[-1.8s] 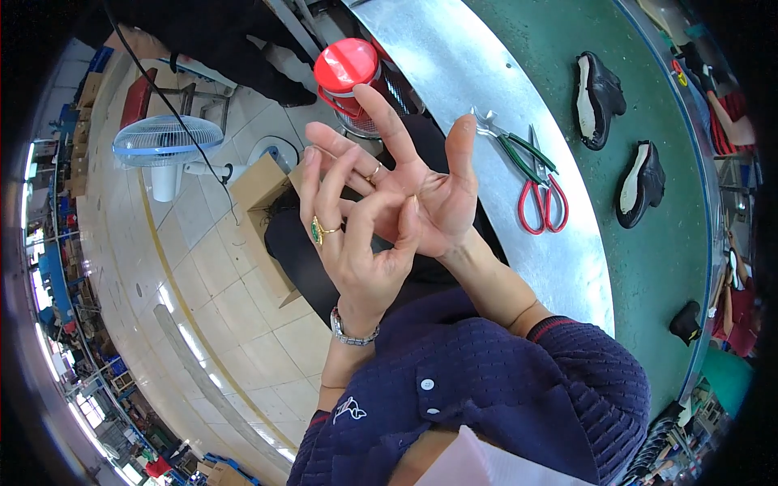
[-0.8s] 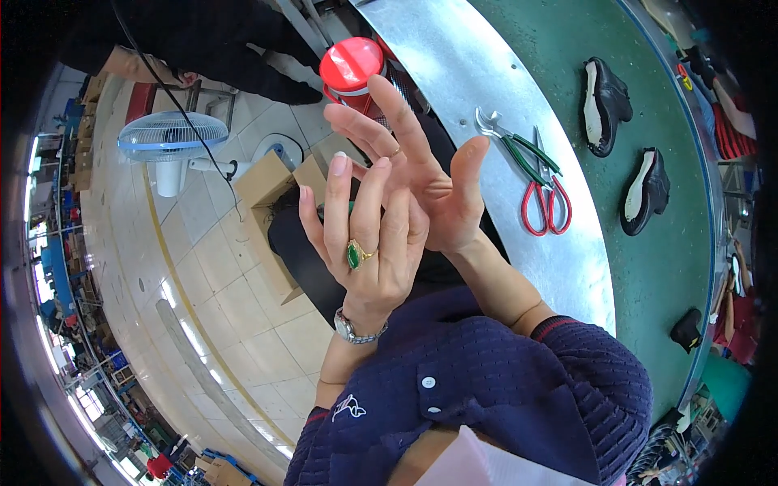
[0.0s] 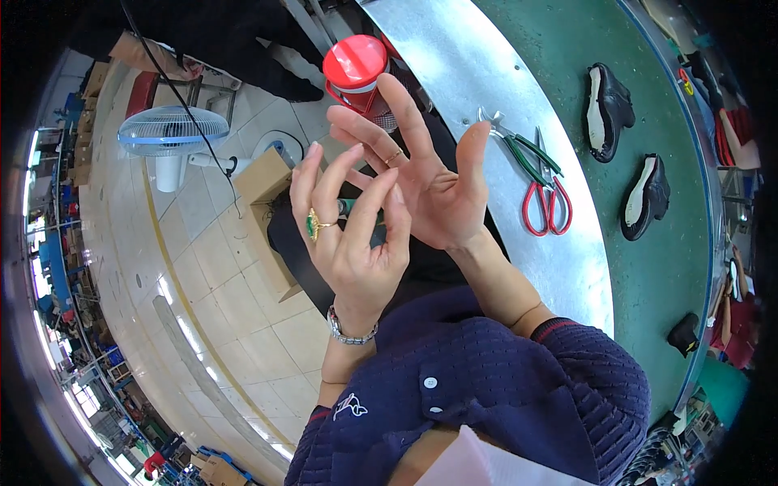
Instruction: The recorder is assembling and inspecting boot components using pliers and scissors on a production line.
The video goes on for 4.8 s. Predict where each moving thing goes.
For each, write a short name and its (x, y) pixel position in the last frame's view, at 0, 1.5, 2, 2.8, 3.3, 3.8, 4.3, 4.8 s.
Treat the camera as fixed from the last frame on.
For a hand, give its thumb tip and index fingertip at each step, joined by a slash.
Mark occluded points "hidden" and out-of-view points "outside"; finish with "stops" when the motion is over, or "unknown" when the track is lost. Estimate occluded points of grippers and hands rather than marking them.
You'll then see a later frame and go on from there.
left hand: (391, 191)/(391, 173) (399, 194)/(393, 189) (430, 198)/(425, 176) (421, 197)/(416, 177) (439, 191)/(429, 174) (449, 116)/(441, 106) (473, 91)/(455, 64) (474, 94)/(453, 62)
right hand: (495, 127)/(381, 80) (482, 103)/(390, 70) (481, 96)/(393, 65) unknown

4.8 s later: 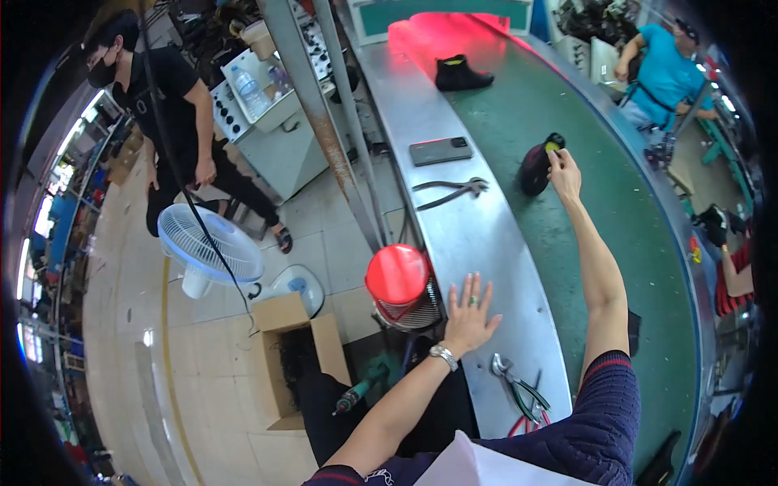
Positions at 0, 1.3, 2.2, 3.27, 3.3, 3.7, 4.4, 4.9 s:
black ankle boot with white insole: (537, 166) (319, 444) (331, 468) (333, 463) (334, 464) (338, 463) stops
green-handled lasting pliers: (519, 388) (519, 388) (367, 442) (342, 426) (337, 421) (317, 419) (463, 372) (492, 374)
thin black tie strap: hidden (310, 455) (341, 430) (344, 437) (346, 438) (346, 437) (341, 439) (330, 439)
left hand: (501, 318)/(490, 283) (331, 466)/(327, 442) (346, 442)/(328, 415) (325, 426)/(323, 409) (326, 425)/(324, 408) (326, 423)/(322, 410) (316, 424)/(311, 406) (307, 424)/(312, 406)
right hand: (552, 150)/(553, 155) (508, 395)/(522, 371) (372, 458)/(367, 423) (360, 446)/(339, 409) (355, 442)/(330, 405) (340, 435)/(308, 408) (457, 390)/(470, 357) (534, 425)/(552, 413)

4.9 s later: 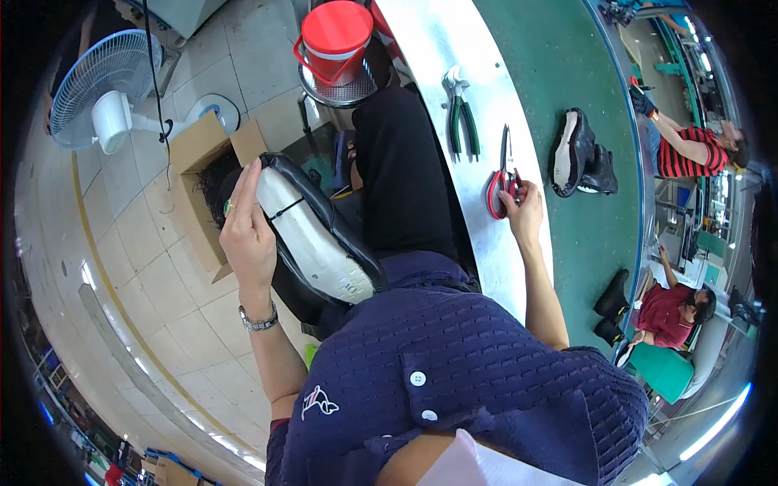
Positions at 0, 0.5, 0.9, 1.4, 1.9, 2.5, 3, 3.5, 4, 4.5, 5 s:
black ankle boot with white insole: (314, 233) (315, 227) (313, 227) (315, 224) (315, 224) (338, 157) (342, 133) (344, 133) (340, 137) (324, 143) (339, 133)
green-handled lasting pliers: (459, 114) (459, 114) (459, 114) (459, 114) (459, 114) (432, 132) (354, 161) (342, 162) (346, 157) (287, 123) (332, 156)
red-handled scissors: (504, 182) (396, 241) (352, 259) (492, 174) (520, 167) stops
thin black tie strap: (286, 209) (294, 203) (285, 203) (197, 266) hidden hidden hidden hidden hidden hidden hidden
left hand: (252, 198)/(256, 162) (290, 223)/(248, 198) (295, 216)/(263, 191) (200, 264)/(200, 257) (216, 179)/(206, 156) (261, 153)/(279, 140) (276, 155)/(281, 143) (274, 159)/(284, 142) (269, 161)/(283, 143) (297, 167)/(277, 142) (312, 188)/(274, 138)
right hand: (505, 191)/(521, 178) (453, 264)/(415, 248) (379, 263)/(403, 280) (492, 179)/(502, 176) (473, 125)/(495, 111) (429, 150)/(412, 105) (352, 188)/(335, 146) (366, 177)/(313, 146) (367, 164)/(319, 142) (319, 166)/(265, 126) (367, 178)/(320, 136)

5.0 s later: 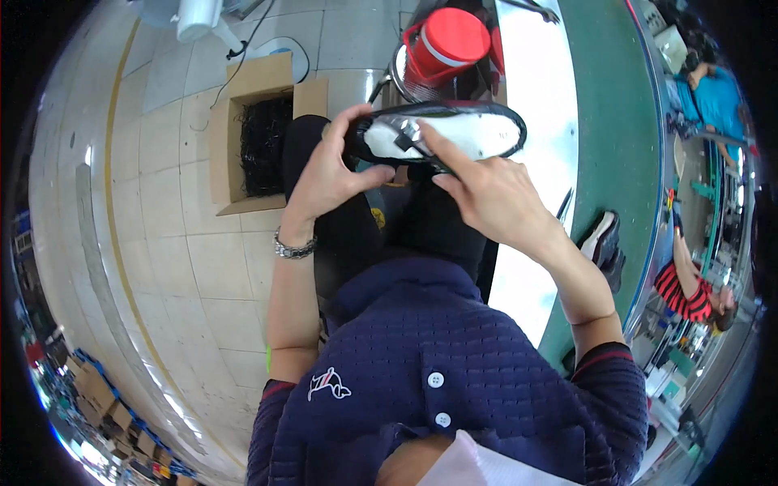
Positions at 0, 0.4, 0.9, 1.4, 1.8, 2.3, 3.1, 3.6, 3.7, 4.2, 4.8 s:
black ankle boot with white insole: (440, 132) (440, 136) (449, 144) (448, 142) (458, 138) (458, 136) (447, 126) (440, 131) (438, 131) (428, 126) (425, 151)
green-handled lasting pliers: (424, 149) (541, 210) (505, 155) (519, 145) (525, 112) (519, 110) (474, 104) (443, 103) (446, 88) (421, 97) (468, 97)
left hand: (392, 170)/(374, 106) (468, 118)/(467, 96) (440, 173)/(450, 96) (432, 170)/(455, 121) (437, 166)/(459, 120) (443, 161)/(458, 116) (450, 155)/(454, 112) (418, 148)/(422, 112) (419, 150)/(423, 115) (400, 157)/(393, 104) (376, 165)/(390, 93)
right hand: (450, 183)/(430, 128) (531, 217)/(541, 179) (495, 171)/(487, 129) (515, 165)/(506, 119) (508, 143)/(517, 104) (506, 136)/(520, 96) (481, 149)/(476, 90) (472, 151)/(451, 86) (469, 152)/(455, 82) (452, 158)/(435, 84) (478, 141)/(470, 80)

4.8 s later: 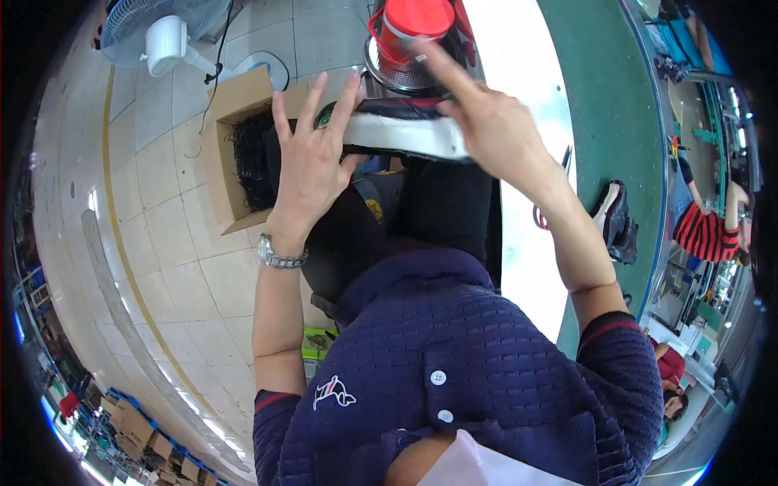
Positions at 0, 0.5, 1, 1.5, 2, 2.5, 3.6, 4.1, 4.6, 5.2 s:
black ankle boot with white insole: (399, 130) (328, 190) (357, 193) (369, 192) (363, 198) (361, 199) (368, 194) stops
green-handled lasting pliers: (428, 66) (396, 202) (360, 226) (387, 230) (354, 132) (354, 169) (382, 251) (355, 247) (352, 201) (350, 231)
left hand: (356, 154)/(350, 79) (293, 212)/(290, 201) (340, 236)/(324, 213) (339, 188)/(346, 161) (350, 184)/(340, 147) (356, 198)/(347, 156) (320, 217)/(339, 183) (366, 229)/(343, 181) (364, 233)/(347, 179) (368, 241)/(348, 185)
right hand: (452, 109)/(427, 48) (408, 227)/(379, 175) (413, 233)/(354, 206) (417, 238)/(369, 214) (387, 145)/(328, 126) (378, 180)/(323, 158) (424, 235)/(358, 243) (398, 257)/(327, 236) (392, 209)/(334, 181) (386, 240)/(330, 211)

